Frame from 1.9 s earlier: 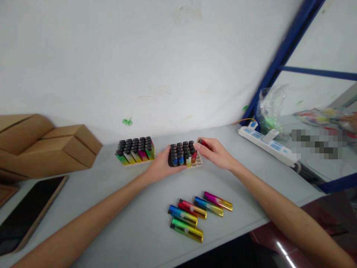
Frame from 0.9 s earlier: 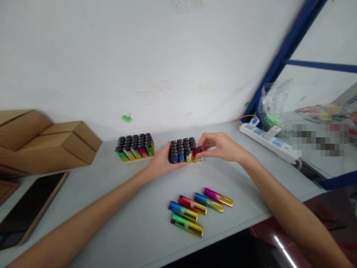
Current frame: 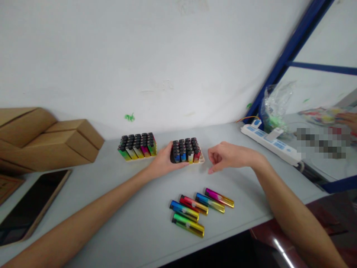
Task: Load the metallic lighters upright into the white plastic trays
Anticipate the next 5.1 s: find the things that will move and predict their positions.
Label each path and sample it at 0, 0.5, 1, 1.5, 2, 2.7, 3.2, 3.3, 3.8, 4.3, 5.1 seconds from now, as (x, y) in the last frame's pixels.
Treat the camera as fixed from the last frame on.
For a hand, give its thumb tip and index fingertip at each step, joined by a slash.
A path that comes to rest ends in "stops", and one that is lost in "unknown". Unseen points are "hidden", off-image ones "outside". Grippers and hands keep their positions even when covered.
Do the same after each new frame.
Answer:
magenta and gold metallic lighter: (220, 198) (218, 192) (204, 172) (199, 148) (211, 145) (208, 130) (203, 140) (203, 140) (202, 141) (201, 143) (200, 143)
right hand: (209, 176)/(215, 166) (218, 195)/(216, 187) (205, 176)/(201, 172) (195, 152)/(194, 152) (197, 144)/(210, 152) (204, 133)/(198, 132) (201, 140)/(199, 140) (201, 140)/(200, 140) (199, 142)/(198, 141) (198, 146)/(197, 144) (188, 217)/(186, 191)

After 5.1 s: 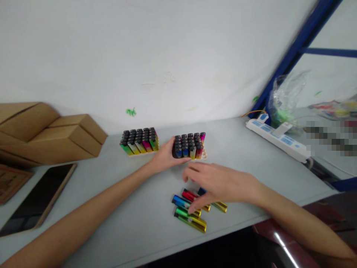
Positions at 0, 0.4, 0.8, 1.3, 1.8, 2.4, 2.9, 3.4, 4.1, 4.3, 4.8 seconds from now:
blue and gold metallic lighter: (215, 203) (215, 203) (215, 203) (215, 203) (208, 175) (204, 138) (218, 137) (217, 120) (209, 140) (206, 140) (204, 139)
green and gold metallic lighter: (191, 220) (183, 216) (185, 193) stops
right hand: (189, 212)/(188, 186) (177, 229)/(158, 213) (178, 208)/(164, 192) (206, 182)/(205, 172) (208, 184)/(207, 174) (202, 143)/(198, 142) (204, 133)/(215, 144) (209, 124)/(204, 122) (206, 141)/(206, 136) (204, 143)/(203, 138) (202, 143)/(204, 133)

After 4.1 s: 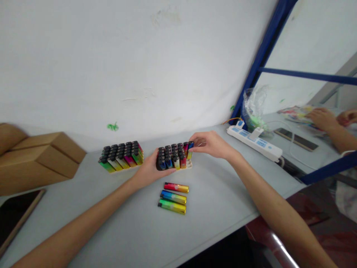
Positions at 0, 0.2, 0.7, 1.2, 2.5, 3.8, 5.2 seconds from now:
red and gold metallic lighter: (176, 188) (176, 188) (176, 188) (176, 188) (183, 164) (191, 148) (188, 155)
right hand: (189, 151)/(189, 146) (188, 152)/(187, 148) (187, 153)/(188, 143) (187, 185)/(188, 184) (173, 154)/(185, 170) (188, 148)/(190, 144) (167, 215)/(170, 204)

